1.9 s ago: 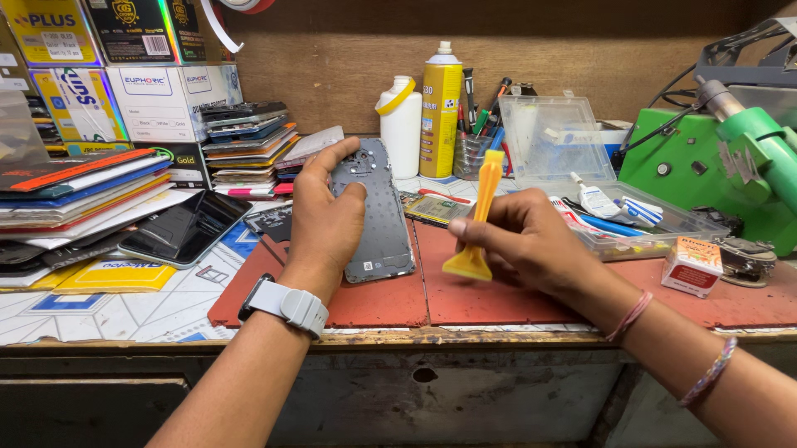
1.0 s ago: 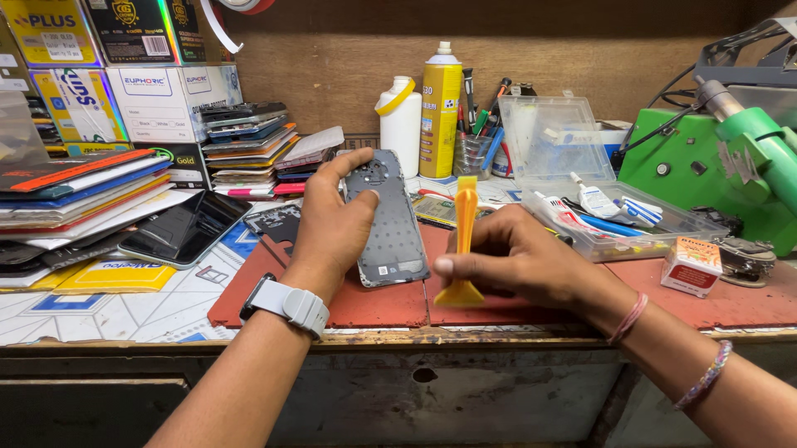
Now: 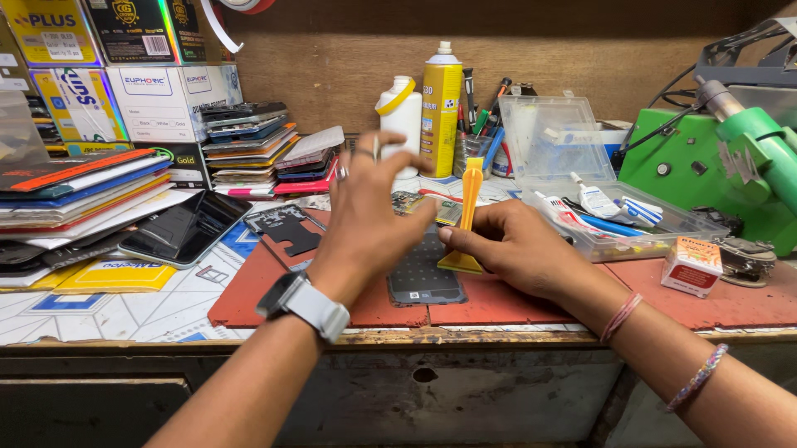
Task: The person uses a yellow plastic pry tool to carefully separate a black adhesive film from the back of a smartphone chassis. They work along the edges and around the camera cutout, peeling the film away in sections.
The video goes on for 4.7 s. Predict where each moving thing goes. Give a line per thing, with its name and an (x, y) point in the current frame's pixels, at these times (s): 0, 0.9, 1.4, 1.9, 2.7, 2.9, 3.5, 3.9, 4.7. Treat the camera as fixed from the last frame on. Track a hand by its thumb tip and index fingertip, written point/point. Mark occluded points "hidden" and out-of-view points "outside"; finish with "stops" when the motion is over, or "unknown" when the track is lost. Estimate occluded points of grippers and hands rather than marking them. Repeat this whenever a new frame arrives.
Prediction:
yellow plastic pry tool: (468, 217) (471, 215) (465, 218) (468, 218) (469, 218) (470, 217) (469, 218) (468, 217) (516, 192)
left hand: (432, 205)/(424, 169) (472, 162)/(467, 166) (460, 166)/(454, 174) (465, 167)/(458, 173) (467, 168)/(459, 172) (469, 167)/(462, 172) (467, 167)/(461, 170) (467, 165)/(461, 169) (426, 226)/(434, 214)
right hand: (444, 237)/(456, 257) (450, 226)/(447, 233) (450, 229)/(446, 241) (450, 229)/(446, 240) (451, 230)/(447, 244) (452, 229)/(447, 242) (452, 229)/(448, 242) (453, 226)/(449, 242) (502, 195)/(485, 196)

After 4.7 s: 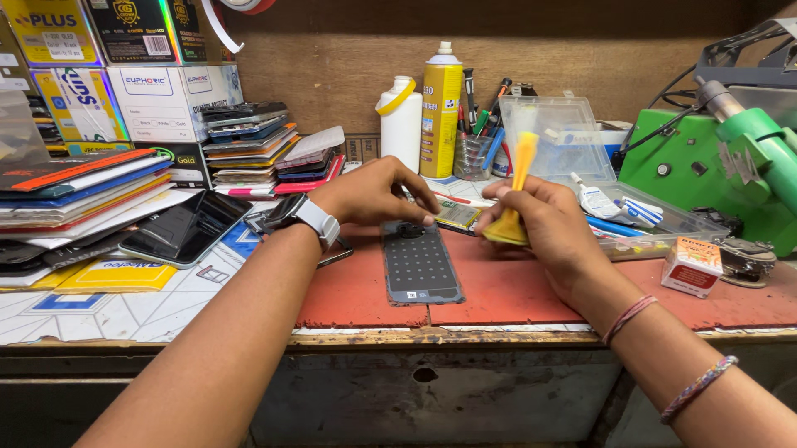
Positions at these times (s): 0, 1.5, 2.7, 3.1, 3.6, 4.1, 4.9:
dark grey smartphone back panel: (418, 261) (427, 285) (418, 286) stops
yellow plastic pry tool: (516, 190) (490, 223) (455, 202) stops
left hand: (426, 225)/(433, 213) (427, 248)/(435, 240) stops
right hand: (502, 193)/(485, 194) (481, 213)/(466, 240) (449, 237)/(448, 229) (450, 238)/(450, 235) (448, 236)/(449, 231) (447, 237)/(444, 231) (450, 232)/(449, 240)

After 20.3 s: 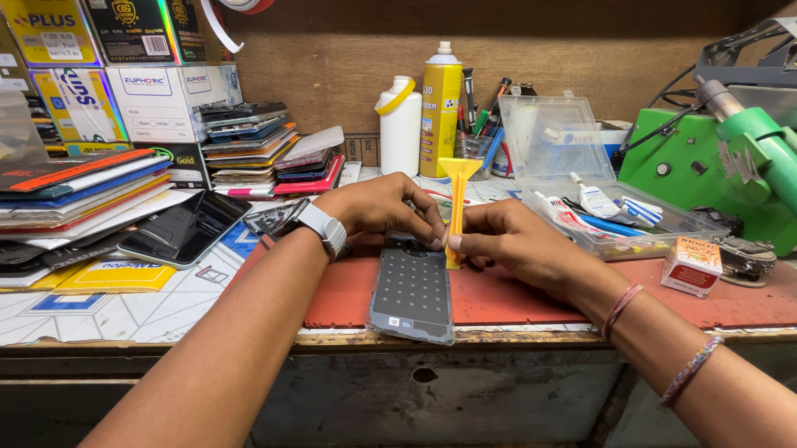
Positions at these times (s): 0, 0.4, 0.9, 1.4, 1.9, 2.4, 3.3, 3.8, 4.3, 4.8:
yellow plastic pry tool: (457, 213) (472, 206) (452, 213) (463, 207) (456, 221) (493, 206) (489, 209) (497, 194) (482, 218) (473, 219)
left hand: (432, 246)/(439, 241) (432, 247)/(441, 241) (432, 248)/(439, 243) (431, 247)/(442, 240) (430, 248)/(442, 240) (434, 246)/(443, 237) (420, 245)/(446, 240) (419, 231)/(434, 234) (430, 233)/(440, 230) (418, 228)/(440, 231)
right hand: (452, 245)/(449, 255) (464, 231)/(460, 243) (448, 245)/(448, 258) (464, 231)/(452, 243) (457, 251)/(459, 265) (502, 211)/(476, 221) (495, 207)/(482, 178) (515, 201)/(482, 189) (488, 198)/(477, 214) (464, 228)/(466, 241)

